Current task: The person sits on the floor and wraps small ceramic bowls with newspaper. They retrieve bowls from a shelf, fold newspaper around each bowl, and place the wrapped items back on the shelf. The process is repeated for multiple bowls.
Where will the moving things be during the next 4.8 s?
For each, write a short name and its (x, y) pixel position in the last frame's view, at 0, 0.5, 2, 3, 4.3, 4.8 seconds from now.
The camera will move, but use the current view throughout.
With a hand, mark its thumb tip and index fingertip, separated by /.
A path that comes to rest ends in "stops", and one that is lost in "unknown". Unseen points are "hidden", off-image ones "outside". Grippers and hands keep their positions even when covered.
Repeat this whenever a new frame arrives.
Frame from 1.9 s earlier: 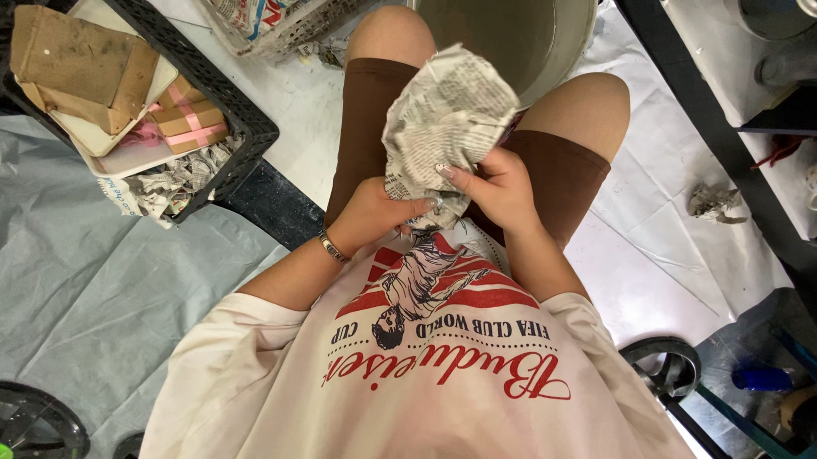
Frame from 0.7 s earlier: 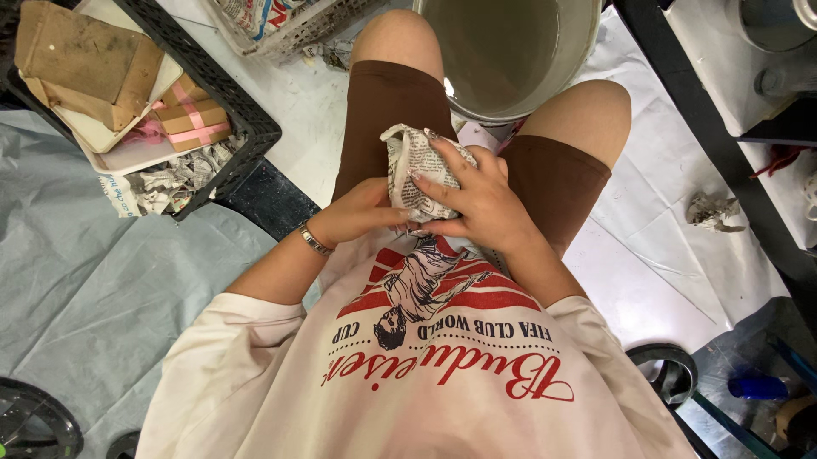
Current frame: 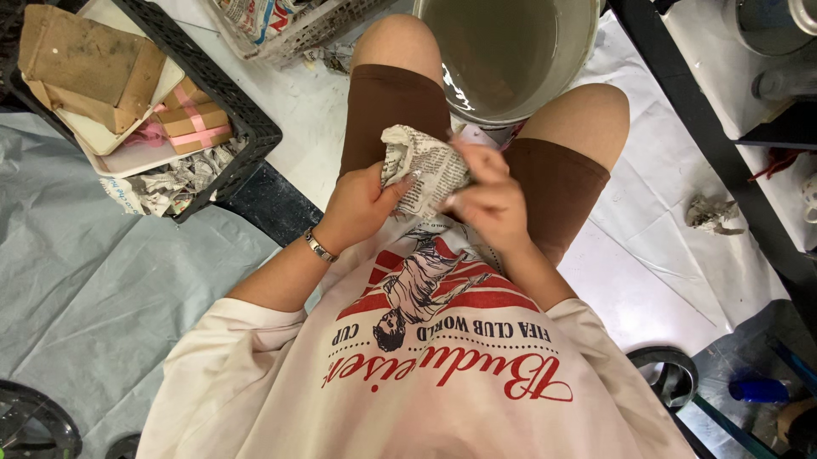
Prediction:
newspaper-wrapped bowl: (421, 173) (424, 176) (415, 203) (444, 147) (493, 152) (474, 146)
left hand: (410, 183)/(403, 181) (420, 176)/(394, 149) (393, 164)/(400, 134) (425, 123)/(438, 113) (446, 157)/(462, 100) (446, 140)/(457, 116)
right hand: (447, 208)/(438, 196) (431, 183)/(432, 170) (421, 199)/(420, 183) (440, 167)/(486, 111) (533, 169)/(510, 129) (508, 153)/(496, 124)

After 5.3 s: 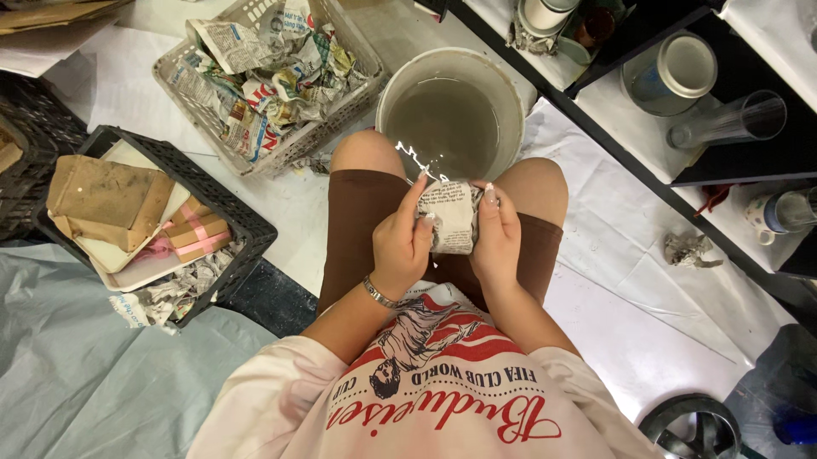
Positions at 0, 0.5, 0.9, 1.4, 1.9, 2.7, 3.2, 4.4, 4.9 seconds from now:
newspaper-wrapped bowl: (449, 217) (462, 217) (451, 220) (442, 220) (441, 236) (449, 222) (443, 203) (463, 215) (467, 197)
left hand: (427, 213)/(422, 180) (440, 213)/(447, 188) (439, 209)/(448, 182) (426, 209)/(439, 187) (428, 217)/(448, 200) (423, 192)/(423, 186) (415, 181)/(414, 177) (432, 222)/(458, 176) (418, 203)/(429, 166)
right hand: (492, 196)/(471, 187) (471, 216)/(485, 171) (445, 223)/(462, 173) (422, 258)/(444, 167) (430, 249)/(434, 191) (477, 189)/(418, 217) (431, 217)/(470, 161) (479, 196)/(481, 171) (495, 187)/(505, 171)

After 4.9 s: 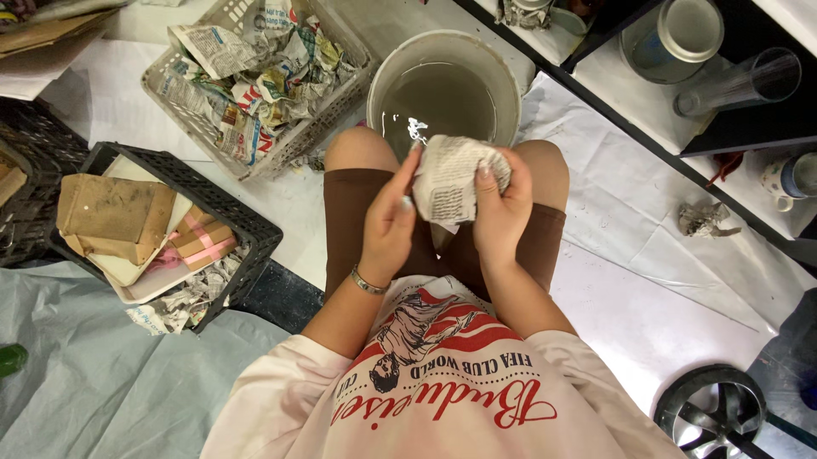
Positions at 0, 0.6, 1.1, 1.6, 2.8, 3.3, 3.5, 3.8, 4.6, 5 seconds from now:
newspaper-wrapped bowl: (456, 181) (448, 194) (492, 127) outside hidden hidden hidden hidden hidden hidden
left hand: (403, 191)/(412, 152) (412, 179)/(429, 154) (403, 183)/(400, 162) (401, 187)/(400, 177) (404, 180)/(402, 171) (402, 179)/(402, 171) (399, 177)/(398, 169) (396, 173)/(395, 166) (396, 178)/(397, 168) (419, 171)/(415, 159)
right hand: (484, 168)/(493, 151) (454, 186)/(444, 160) (506, 118)/(506, 100) outside unknown

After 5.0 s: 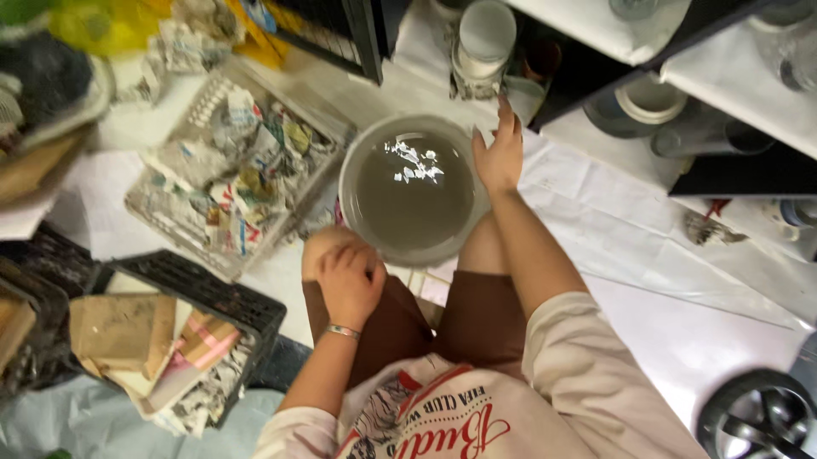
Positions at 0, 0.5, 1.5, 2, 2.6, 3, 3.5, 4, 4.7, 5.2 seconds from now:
stack of white ceramic bowls: (485, 37) (485, 37) (480, 72) (484, 70) (482, 74) stops
crumpled newspaper sheet with blue lettering: (475, 84) (475, 84) (457, 87) (462, 86) (461, 84) (459, 80) (456, 86) (456, 89) (450, 91) (446, 97)
left hand: (377, 259)/(371, 248) (445, 159)/(445, 155) (461, 101)/(462, 114) (461, 99)/(455, 120) (461, 104)/(454, 123) (456, 106)/(447, 124) (442, 110)/(430, 126) (435, 118)/(426, 134) (425, 128)/(416, 143) (417, 142)/(419, 154)
right hand: (474, 131)/(502, 96) (460, 107)/(495, 71) (465, 94)/(511, 67) (469, 90)/(516, 63) (473, 89)/(519, 69) (475, 95)/(520, 71) (472, 94)/(520, 70) (471, 95)/(522, 71) (474, 89)/(528, 68) (479, 92)/(527, 68)

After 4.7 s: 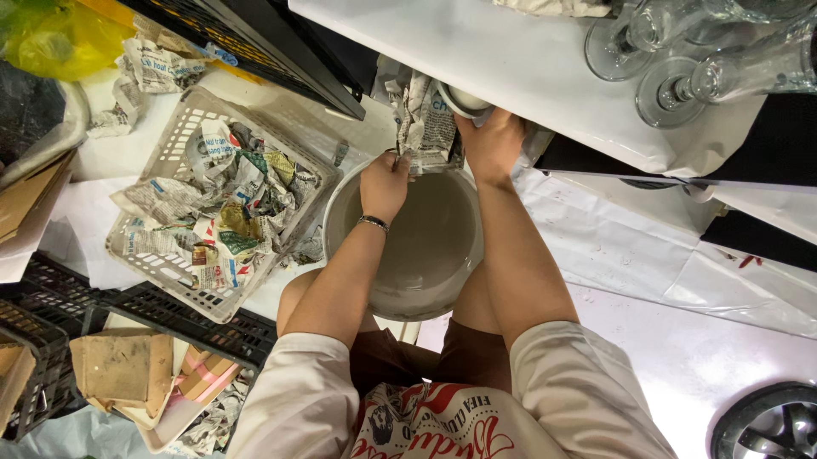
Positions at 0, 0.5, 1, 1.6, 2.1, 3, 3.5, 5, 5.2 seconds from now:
crumpled newspaper sheet with blue lettering: (424, 122) (420, 130) (416, 156) (408, 163) (414, 160) (415, 166) (408, 178) (463, 403) (451, 406)
left hand: (408, 154)/(401, 169) (400, 171)/(405, 181) (395, 185)/(401, 192) (383, 192)/(393, 195) (390, 188)/(400, 186) (393, 194)/(400, 196) (390, 207)/(395, 201) outside/(426, 454) outside/(433, 448)
right hand: (456, 108)/(510, 84) (462, 110)/(509, 83) (465, 112)/(518, 84) (447, 126)/(492, 92) (442, 118)/(490, 92) (451, 104)/(505, 81) (450, 123)/(512, 92) (511, 369)/(498, 349) (500, 369)/(494, 357)

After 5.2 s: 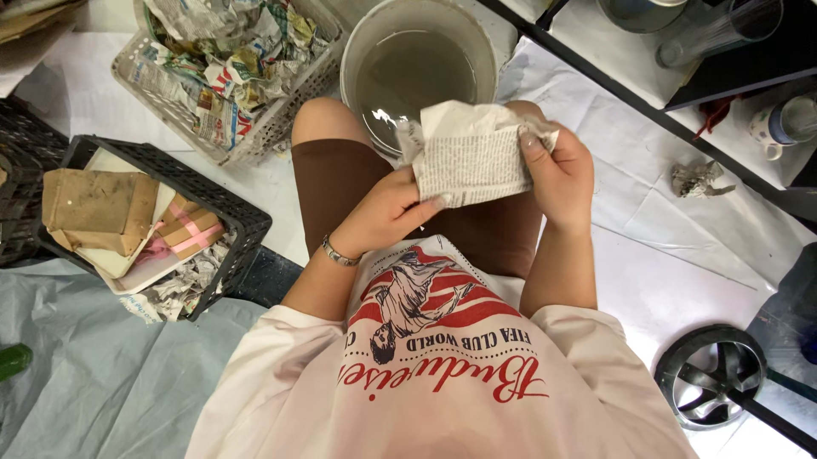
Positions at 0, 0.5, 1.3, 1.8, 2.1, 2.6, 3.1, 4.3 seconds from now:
crumpled newspaper sheet with blue lettering: (472, 156) (451, 107) (407, 156) (406, 154) (410, 143) (447, 120) (401, 144) (365, 162)
left hand: (440, 211)/(448, 187) (417, 172)/(411, 173) (413, 163)/(423, 178) (418, 177)/(417, 199) (427, 189)/(424, 208) (356, 147)/(369, 155) (425, 189)/(371, 126) (272, 178)/(255, 156)
right hand: (525, 134)/(520, 129) (463, 167)/(494, 138) (429, 204)/(428, 158) (464, 172)/(443, 157) (454, 172)/(437, 170) (541, 134)/(526, 128) (424, 197)/(419, 186) (431, 137)/(424, 135)

